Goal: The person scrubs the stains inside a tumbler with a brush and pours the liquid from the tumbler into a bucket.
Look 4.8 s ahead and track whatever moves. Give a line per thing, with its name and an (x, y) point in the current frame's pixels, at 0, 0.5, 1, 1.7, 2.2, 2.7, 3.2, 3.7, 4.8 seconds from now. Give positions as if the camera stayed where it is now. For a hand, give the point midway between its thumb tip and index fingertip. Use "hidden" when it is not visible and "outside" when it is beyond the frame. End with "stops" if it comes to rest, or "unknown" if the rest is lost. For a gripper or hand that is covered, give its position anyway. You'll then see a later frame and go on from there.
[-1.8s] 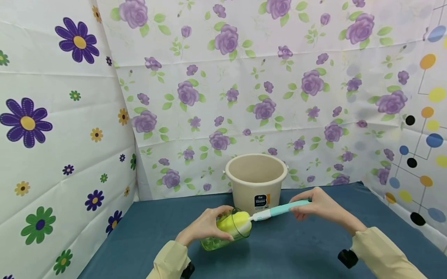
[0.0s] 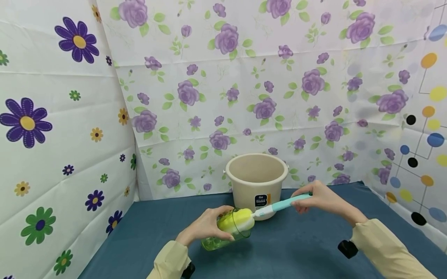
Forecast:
sponge brush with teal handle: (266, 211) (262, 216) (256, 220) (254, 221) (256, 217) (258, 218) (261, 213) (263, 213) (267, 208)
right hand: (288, 201) (284, 205) (277, 209) (273, 211) (275, 207) (278, 207) (281, 203) (284, 202) (289, 198)

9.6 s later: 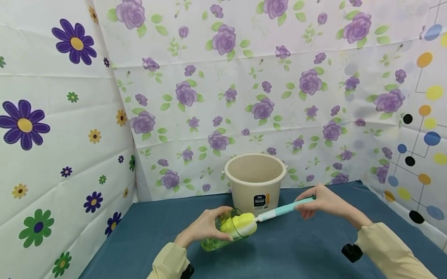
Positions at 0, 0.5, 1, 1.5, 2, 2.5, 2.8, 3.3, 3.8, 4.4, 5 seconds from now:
sponge brush with teal handle: (267, 215) (264, 213) (263, 215) (260, 218) (256, 216) (253, 221) (252, 219) (254, 220) (256, 217) stops
right hand: (291, 203) (287, 203) (284, 204) (282, 206) (275, 207) (273, 210) (272, 210) (273, 210) (275, 207) stops

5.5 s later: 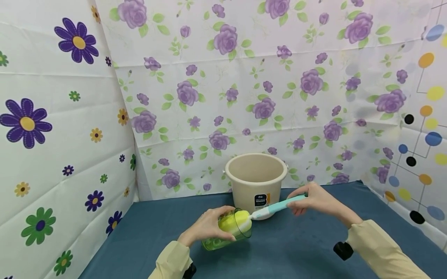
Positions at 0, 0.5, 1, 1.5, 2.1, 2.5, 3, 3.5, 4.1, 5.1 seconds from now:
right hand: (283, 201) (285, 204) (285, 204) (285, 200) (286, 205) (286, 203) (287, 200) (288, 202) (290, 196) (292, 198)

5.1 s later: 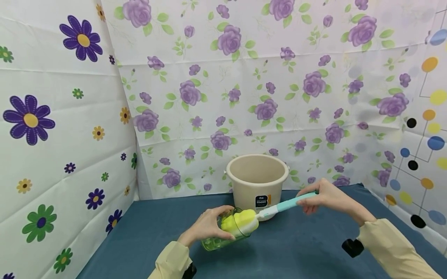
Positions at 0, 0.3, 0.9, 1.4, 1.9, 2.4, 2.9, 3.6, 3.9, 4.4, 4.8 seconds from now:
sponge brush with teal handle: (269, 211) (269, 208) (271, 211) (267, 214) (261, 214) (259, 215) (254, 219) (257, 216) (258, 219) (261, 214) (263, 214)
right hand: (294, 200) (293, 197) (295, 201) (291, 203) (283, 202) (278, 205) (274, 208) (276, 206) (277, 208) (282, 203) (284, 205)

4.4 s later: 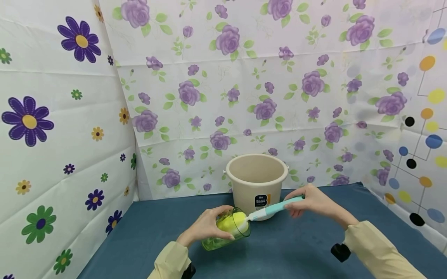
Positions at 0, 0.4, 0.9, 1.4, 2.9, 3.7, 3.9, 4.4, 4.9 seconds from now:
sponge brush with teal handle: (261, 214) (262, 213) (262, 217) (266, 211) (273, 211) (270, 207) (270, 209) (267, 214) (261, 216)
right hand: (281, 203) (284, 204) (284, 206) (287, 200) (296, 200) (293, 196) (293, 198) (289, 202) (281, 205)

